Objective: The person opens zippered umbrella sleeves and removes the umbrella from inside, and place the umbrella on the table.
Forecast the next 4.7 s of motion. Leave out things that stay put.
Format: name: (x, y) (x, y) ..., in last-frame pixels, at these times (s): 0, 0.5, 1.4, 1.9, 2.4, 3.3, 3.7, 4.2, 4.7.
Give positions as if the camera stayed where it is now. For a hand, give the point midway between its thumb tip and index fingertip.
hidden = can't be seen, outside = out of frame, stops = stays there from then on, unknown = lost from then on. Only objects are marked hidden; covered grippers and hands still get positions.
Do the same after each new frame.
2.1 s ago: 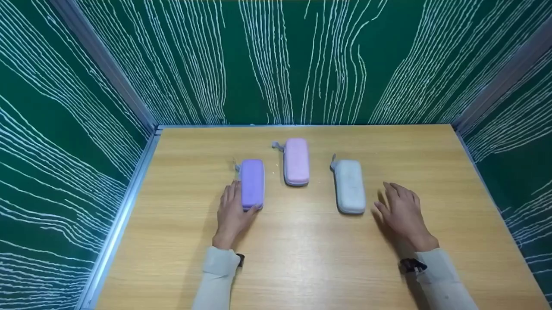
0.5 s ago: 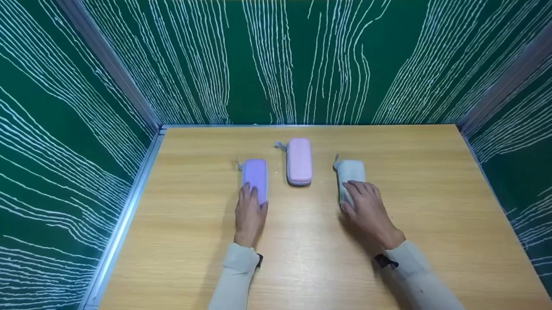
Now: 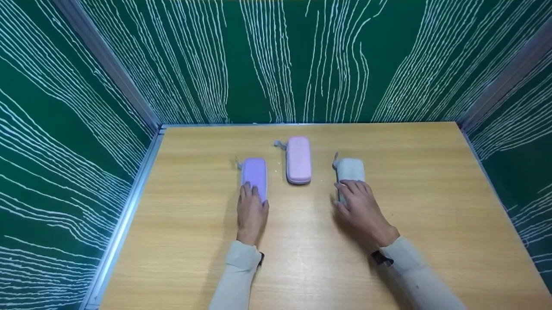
right hand: (346, 191) (338, 193) (329, 192) (321, 190) (319, 190) (313, 187) (308, 184) (302, 184) (299, 181)

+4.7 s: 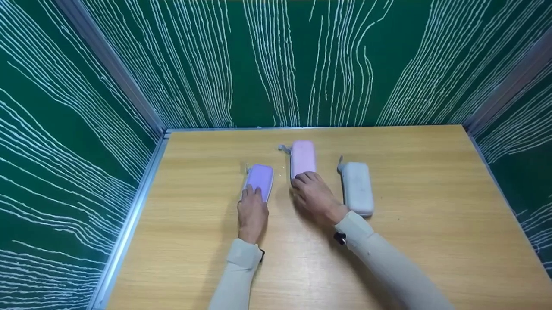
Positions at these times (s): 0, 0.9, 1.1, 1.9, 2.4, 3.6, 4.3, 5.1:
right hand: (304, 185) (298, 179) (297, 179) (295, 178) (295, 178) (293, 176) (287, 174) (285, 179)

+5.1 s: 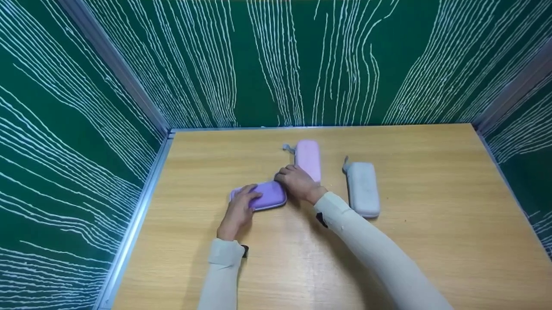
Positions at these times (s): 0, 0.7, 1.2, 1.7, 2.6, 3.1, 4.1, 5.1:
right hand: (289, 179) (290, 182) (289, 181) (293, 181) (300, 185) (302, 187) stops

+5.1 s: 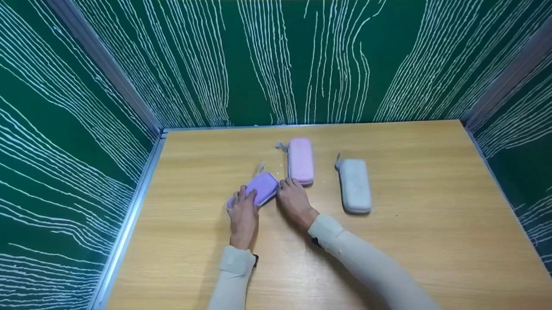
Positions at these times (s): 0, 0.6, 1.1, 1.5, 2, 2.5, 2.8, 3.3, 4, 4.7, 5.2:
right hand: (294, 188) (291, 190) (291, 190) (290, 190) (291, 190) (290, 192) (289, 194) (288, 195) (287, 196) (288, 196) (287, 201)

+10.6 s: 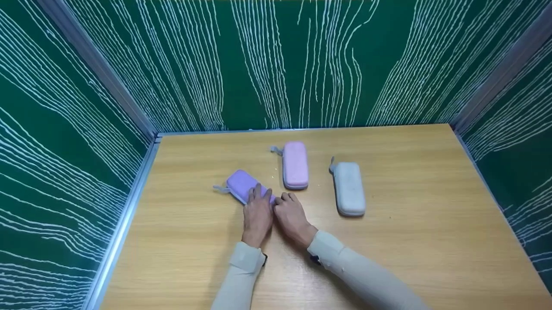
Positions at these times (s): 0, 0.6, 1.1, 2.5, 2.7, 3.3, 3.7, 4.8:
purple zippered umbrella case: (251, 191) (251, 191) (250, 193) (249, 197) (249, 198) stops

